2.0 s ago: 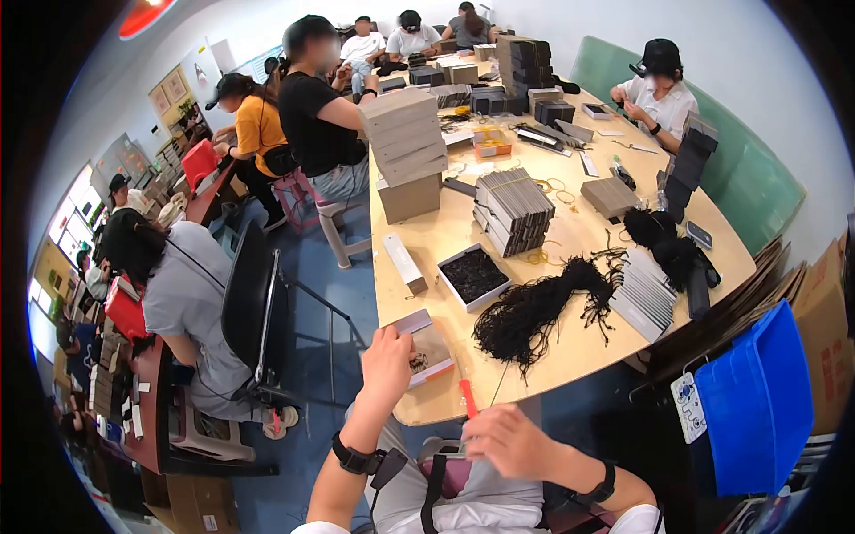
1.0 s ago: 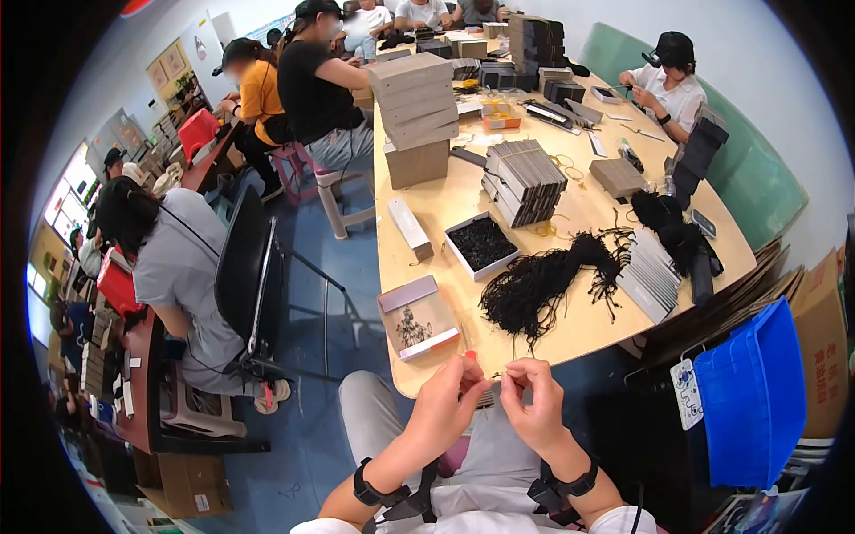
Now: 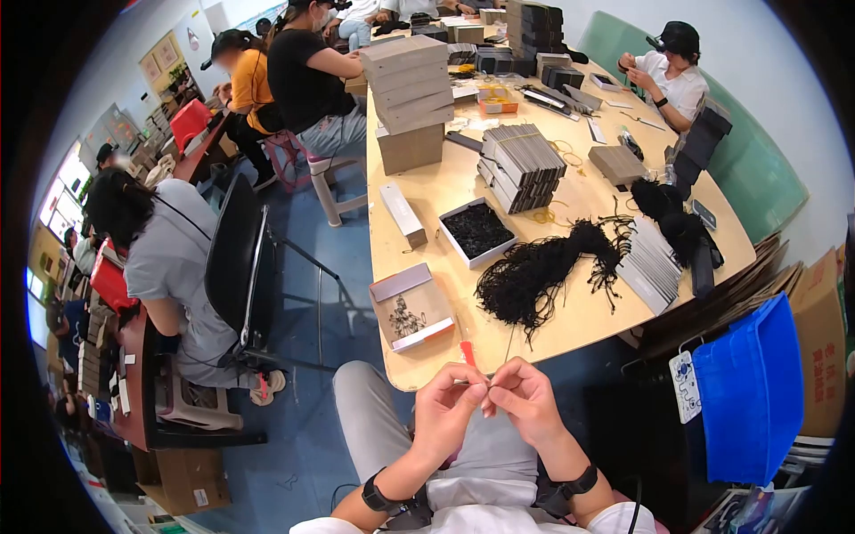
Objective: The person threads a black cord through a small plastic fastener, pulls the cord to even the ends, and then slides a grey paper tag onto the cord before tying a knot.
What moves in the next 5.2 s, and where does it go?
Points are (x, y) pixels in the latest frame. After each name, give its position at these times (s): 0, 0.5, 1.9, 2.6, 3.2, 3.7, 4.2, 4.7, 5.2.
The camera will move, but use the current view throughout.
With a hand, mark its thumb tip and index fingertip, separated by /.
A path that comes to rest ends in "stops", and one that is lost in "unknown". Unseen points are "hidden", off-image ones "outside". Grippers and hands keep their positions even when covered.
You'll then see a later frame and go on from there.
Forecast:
black cord: (505, 360) (501, 373) (502, 426) (491, 421) (503, 441) (500, 441) (505, 425) (504, 417) (493, 422)
small fastener: (486, 384) (483, 400) (493, 444) (497, 436) hidden hidden hidden hidden hidden
left hand: (486, 389)/(485, 384) (477, 403)/(459, 373) (489, 439)/(483, 385) (492, 435)/(484, 392) (500, 445)/(494, 399) (499, 446)/(501, 393) (497, 434)/(507, 405) (490, 432)/(488, 425) (497, 428)/(495, 422)
right hand: (492, 391)/(495, 383) (522, 366)/(515, 369) (514, 433)/(507, 422) (509, 437)/(510, 433) (506, 441)/(505, 437) (505, 442)/(504, 439) (508, 427)/(509, 424) (514, 412)/(519, 410) (511, 418)/(514, 414)

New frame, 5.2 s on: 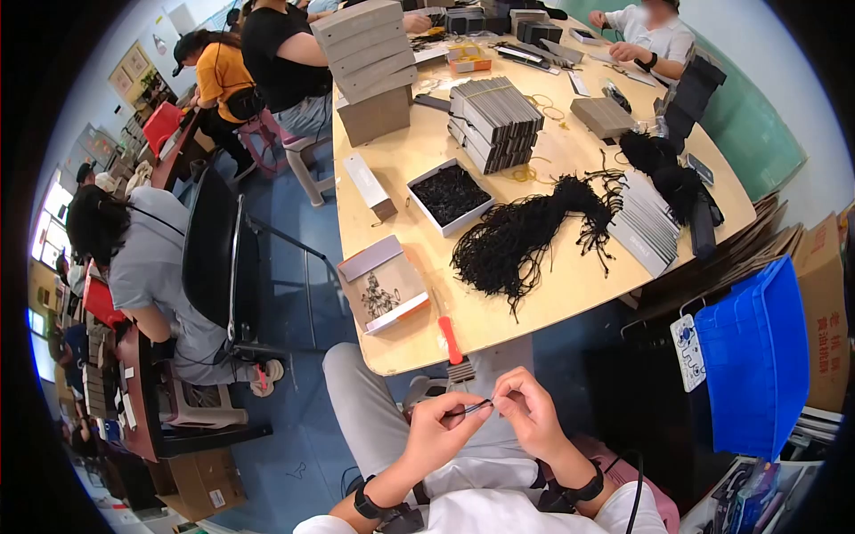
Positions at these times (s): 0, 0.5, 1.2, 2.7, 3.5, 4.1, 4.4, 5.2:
black cord: (477, 406) (476, 415) (472, 419) (475, 391) (474, 389) (483, 395) (482, 401) (474, 437)
left hand: (483, 412)/(480, 405) (474, 419)/(471, 420) (472, 431)/(473, 425) (473, 393)/(471, 386) (472, 393)/(476, 392) (471, 397)/(480, 397) (471, 402)/(469, 400) (455, 425)/(457, 413)
right hand: (496, 401)/(499, 397) (487, 413)/(488, 408) (486, 420)/(493, 412) (494, 389)/(495, 386) (496, 390)/(490, 382) (489, 401)/(483, 388) (484, 404)/(482, 392) (490, 441)/(480, 436)

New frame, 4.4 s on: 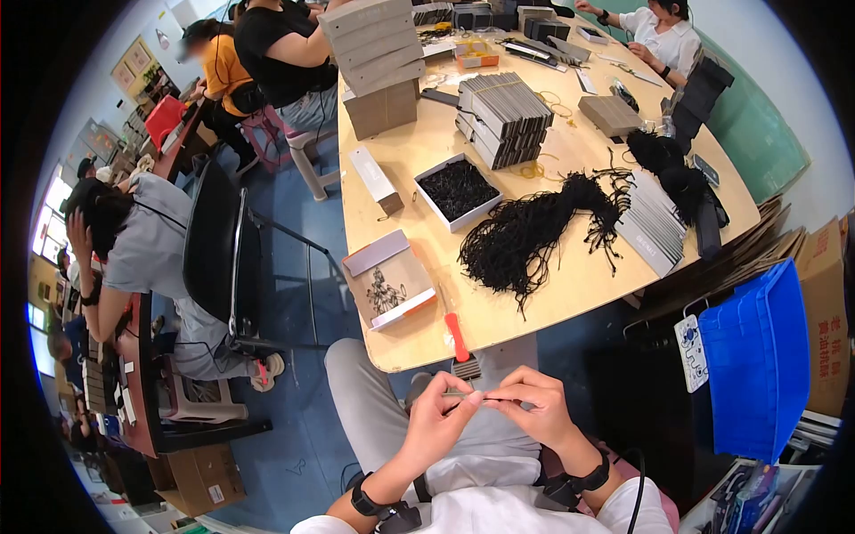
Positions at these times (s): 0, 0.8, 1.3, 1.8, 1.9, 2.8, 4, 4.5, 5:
black cord: (489, 399) (481, 436) (483, 419) (477, 423) (471, 426) (465, 430) (486, 382) (490, 394) (489, 399)
grey paper tag: hidden hidden hidden hidden hidden hidden (465, 390) (488, 383) (479, 385)
left hand: (478, 400)/(476, 398) (462, 424)/(464, 411) (446, 426)/(448, 407) (414, 418)/(429, 386) (397, 411)/(415, 382) (397, 413)/(417, 390) (457, 388)/(460, 380) (466, 404)/(466, 397) (473, 403)/(470, 399)
right hand: (491, 403)/(490, 390) (497, 440)/(487, 435) (520, 415)/(516, 413) (525, 420)/(521, 417) (519, 429)/(513, 424) (502, 456)/(496, 455) (508, 384)/(504, 387) (503, 394)/(499, 401) (501, 402)/(496, 407)

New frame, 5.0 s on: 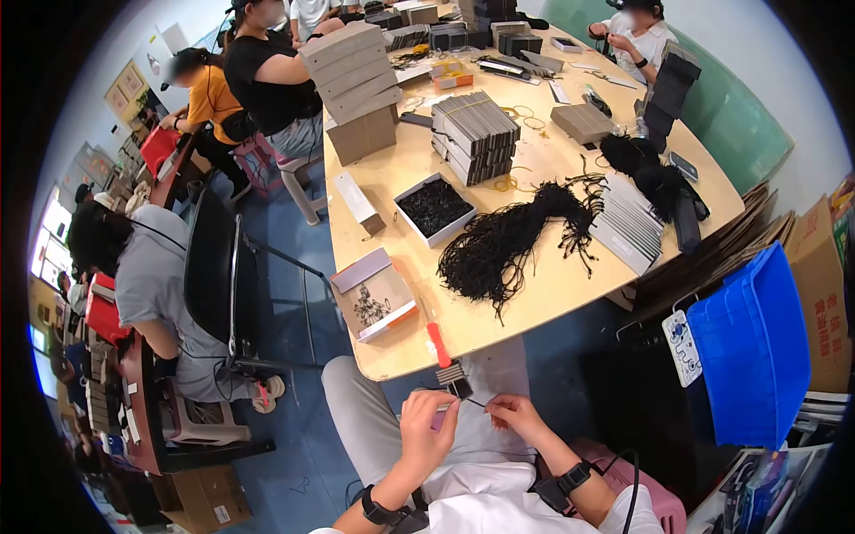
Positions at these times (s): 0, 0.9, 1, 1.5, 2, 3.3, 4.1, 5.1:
black cord: (476, 403) (476, 402) (478, 403) (479, 424) (480, 423) (539, 301) hidden hidden
grey paper tag: (461, 388) (461, 390) (460, 393) (473, 416) (474, 420) (583, 298) (606, 231) (621, 257)
left hand: (457, 406)/(453, 402) (456, 405)/(454, 401) (453, 407)/(451, 402) (458, 427)/(460, 424) (470, 431)/(473, 424) (505, 320)/(496, 306) (357, 312)/(357, 302) (381, 299)/(372, 298)
right hand: (490, 407)/(486, 412) (493, 406)/(489, 409) (497, 405)/(491, 406) (489, 429)/(489, 422) (490, 422)/(498, 409) (595, 297)/(597, 282) (603, 234)/(607, 221) (436, 302)/(438, 296)

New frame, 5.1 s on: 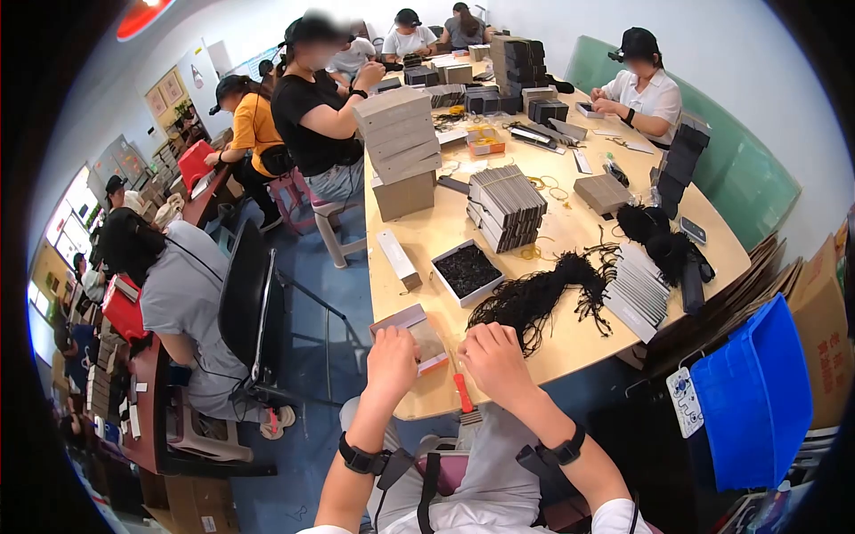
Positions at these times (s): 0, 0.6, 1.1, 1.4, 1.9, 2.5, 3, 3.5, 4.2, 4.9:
black cord: hidden (475, 377) (472, 380) (474, 381) (470, 393) (482, 397) (492, 417) (494, 448) (485, 435) (489, 447)
small fastener: hidden (464, 381) (463, 387) (463, 390) (464, 394) (452, 401) (492, 427) (491, 444) hidden hidden
left hand: (414, 349)/(406, 347) (459, 389)/(455, 378) (460, 395)/(455, 379) (460, 397)/(454, 380) (461, 399)/(455, 380) (449, 397)/(448, 394) (484, 424)/(486, 425) (480, 436)/(480, 434) (475, 437)/(476, 432) (489, 443)/(491, 443)
right hand: (467, 355)/(469, 350) (477, 385)/(475, 372) (473, 386)/(474, 371) (476, 387)/(479, 372) (472, 391)/(473, 387) (520, 392)/(515, 386) (497, 410)/(496, 408) (512, 465)/(506, 460) (488, 441)/(493, 438) (490, 449)/(495, 438)

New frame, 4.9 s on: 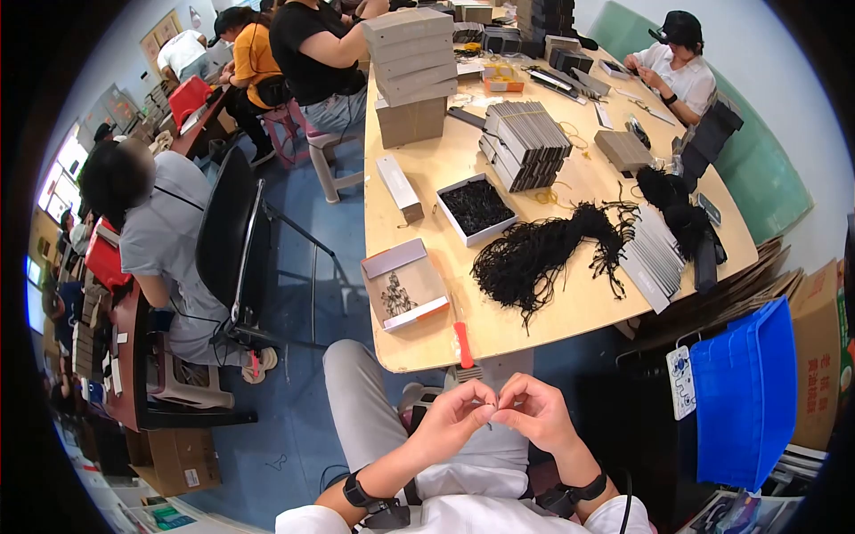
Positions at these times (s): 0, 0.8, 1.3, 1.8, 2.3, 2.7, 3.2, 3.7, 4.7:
black cord: (493, 414) (507, 427) (507, 415) (500, 396) (488, 399) (488, 403) (482, 404) (483, 395) (484, 411)
left hand: (494, 409)/(495, 409) (506, 431)/(504, 427) (500, 414)/(498, 413) (483, 400)/(483, 400) (494, 409)/(491, 399) (498, 412)/(492, 408) (487, 409)/(486, 408) (487, 402)/(488, 392) (477, 415)/(480, 412)
right hand: (495, 416)/(500, 403) (506, 430)/(509, 420) (510, 414)/(511, 411) (513, 389)/(516, 389) (503, 398)/(506, 397) (502, 401)/(502, 399) (500, 400)/(501, 397) (500, 390)/(503, 389) (489, 410)/(496, 402)

